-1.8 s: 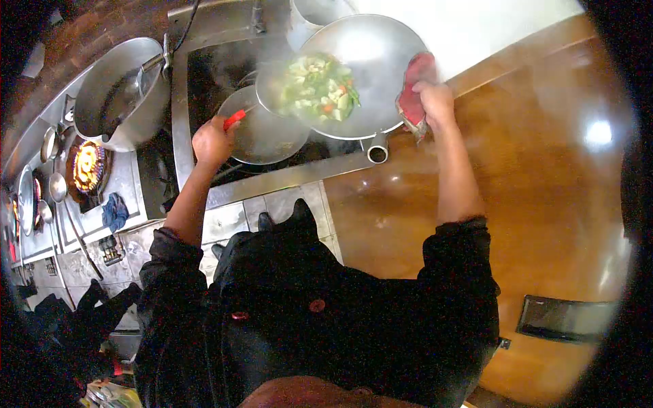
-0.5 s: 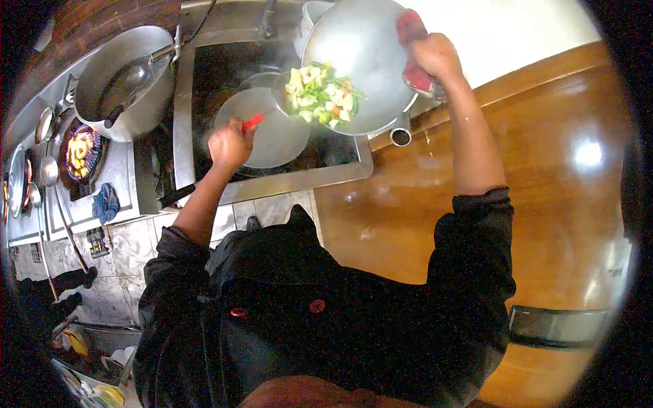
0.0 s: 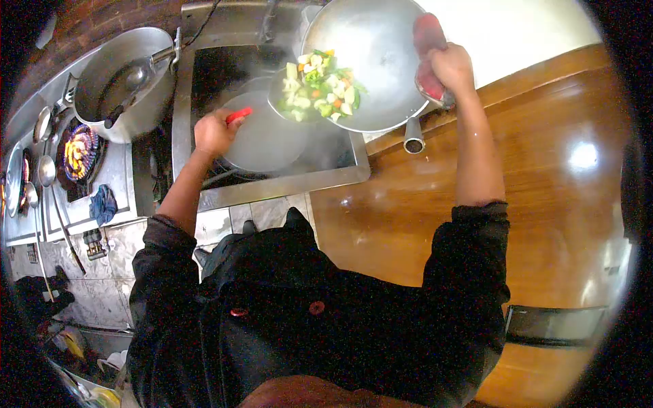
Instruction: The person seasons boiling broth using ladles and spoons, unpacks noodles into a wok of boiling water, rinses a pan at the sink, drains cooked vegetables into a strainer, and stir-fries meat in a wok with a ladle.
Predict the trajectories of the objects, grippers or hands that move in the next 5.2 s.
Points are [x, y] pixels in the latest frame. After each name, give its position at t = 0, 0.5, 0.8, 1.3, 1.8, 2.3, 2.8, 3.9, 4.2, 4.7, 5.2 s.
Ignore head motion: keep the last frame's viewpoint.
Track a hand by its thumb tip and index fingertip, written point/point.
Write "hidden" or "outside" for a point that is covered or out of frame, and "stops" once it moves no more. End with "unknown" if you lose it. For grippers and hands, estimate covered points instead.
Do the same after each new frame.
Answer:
steel wok: [367, 63] [374, 66] [365, 86] [314, 156] [80, 136] [30, 123] [33, 116] [30, 114] [25, 119] [23, 118] hidden
red cloth pot holder: [430, 58] [435, 67] [438, 112] [397, 217] [176, 171] [48, 109] [51, 106] [45, 111] [38, 113] [33, 100] [28, 102]
red-handled strainer: [300, 96] [299, 99] [291, 108] [225, 166] [59, 179] [34, 133] [44, 125] stops
long steel ladle: [58, 209] [58, 209] [58, 209] [58, 209] [58, 209] [58, 209] [53, 196] hidden hidden hidden [18, 138]
chopped mixed vegetables: [319, 88] [313, 91] [313, 100] [301, 116] [147, 102] [77, 104] [77, 105] [80, 98] [48, 116] [48, 120] [50, 122]
left hand: [242, 117]/[231, 116] [237, 123]/[227, 123] [231, 143]/[221, 144] [161, 203]/[155, 203] [31, 237]/[33, 237] [25, 166]/[26, 174] [55, 217]/[51, 212] unknown
right hand: [435, 52]/[438, 54] [438, 55]/[442, 65] [430, 90]/[431, 79] [393, 218]/[393, 207] [142, 194]/[169, 155] [37, 115]/[41, 107] [40, 106]/[44, 99] [34, 108]/[41, 105] [28, 111]/[35, 109] unknown

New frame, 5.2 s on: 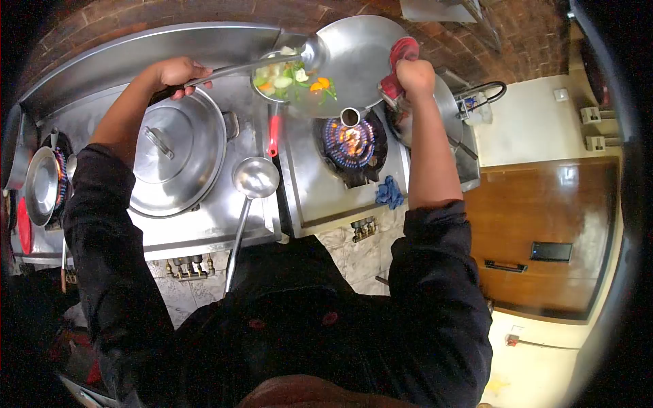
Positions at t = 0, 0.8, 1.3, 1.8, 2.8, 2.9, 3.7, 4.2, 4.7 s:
steel wok: [352, 65] [353, 61] [356, 65] [358, 71] [364, 136] stops
red cloth pot holder: [398, 69] [401, 60] [401, 59] [401, 68] [354, 221] [323, 216] [317, 195] stops
long steel ladle: [240, 68] [268, 90] [228, 76] [230, 73] [212, 146] [199, 162] [76, 258] [71, 253] [153, 189]
left hand: [212, 67]/[207, 83] [220, 87]/[215, 104] [190, 79]/[184, 94] [195, 80]/[190, 96] [187, 226]/[193, 229] [189, 253]/[197, 252] [115, 332]/[125, 326] [107, 321]/[116, 315] [152, 279]/[151, 271]
right hand: [403, 64]/[410, 67] [407, 54]/[413, 58] [408, 55]/[413, 57] [409, 60]/[413, 62] [362, 217]/[362, 215] [346, 222]/[349, 218] [233, 94]/[228, 91] [249, 57]/[253, 53] [443, 96]/[448, 89]

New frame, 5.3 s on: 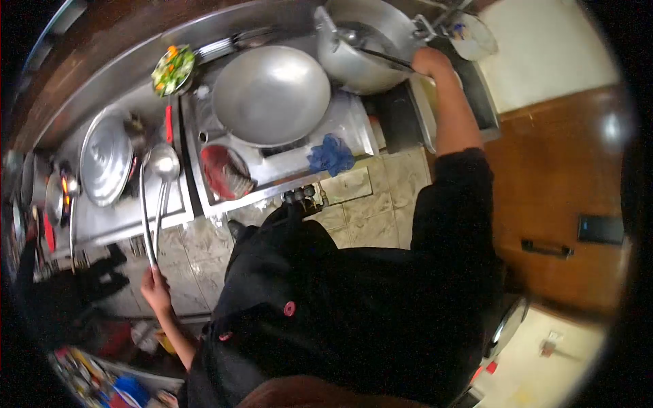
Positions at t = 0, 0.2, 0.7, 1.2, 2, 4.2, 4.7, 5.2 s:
long steel ladle: [144, 204] [139, 203] [292, 109] [329, 96] hidden hidden [330, 115] [341, 143]
left hand: [153, 264]/[160, 271] [167, 267]/[164, 262] [280, 227]/[275, 202] [231, 253]/[226, 245] [161, 228]/[162, 215] unknown
right hand: [414, 60]/[419, 58] [400, 58]/[401, 51] [294, 196]/[289, 182] [386, 173]/[387, 151] unknown

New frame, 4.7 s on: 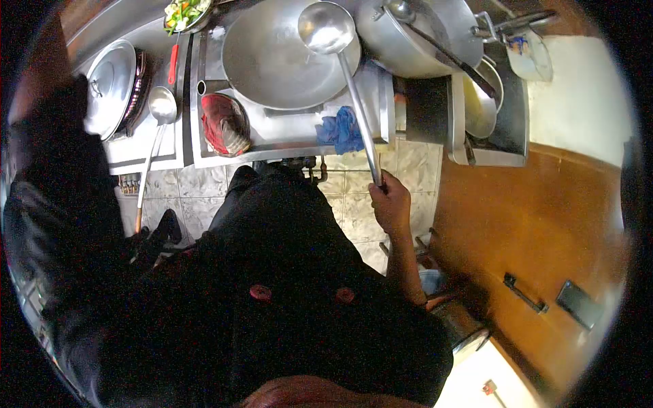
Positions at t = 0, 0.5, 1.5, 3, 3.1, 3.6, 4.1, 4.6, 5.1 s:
long steel ladle: [353, 92] [354, 134] [338, 125] [287, 134] [300, 132] [321, 102] [347, 108] [335, 76] [379, 89]
round steel plate: hidden hidden hidden hidden hidden [147, 327] [177, 107] [274, 20] [289, 0]
raw meat pieces: hidden hidden hidden hidden hidden [147, 324] [177, 103] [288, 53] [327, 76]
right hand: [370, 186]/[372, 179] [365, 193]/[364, 172] [367, 151]/[360, 141] [299, 151]/[297, 157] [308, 150]/[307, 151] [349, 140]/[351, 112] [373, 173]/[375, 150] [380, 154]/[379, 129] [437, 143]/[429, 120]

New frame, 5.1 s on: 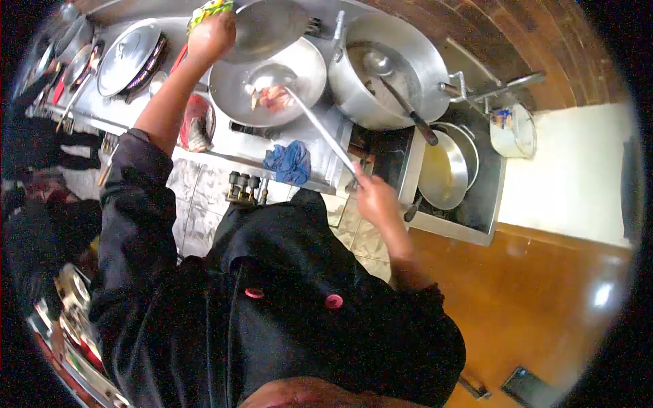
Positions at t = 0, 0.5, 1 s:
long steel ladle: [314, 120] [317, 113] [275, 103]
round steel plate: [261, 31] [166, 97] [166, 134]
raw meat pieces: [270, 98] [256, 80] [236, 83]
left hand: [229, 23]/[227, 24] [127, 114]/[129, 118] [150, 157]/[152, 162]
right hand: [362, 185]/[357, 160] [333, 170]/[335, 148] [304, 147]/[308, 126]

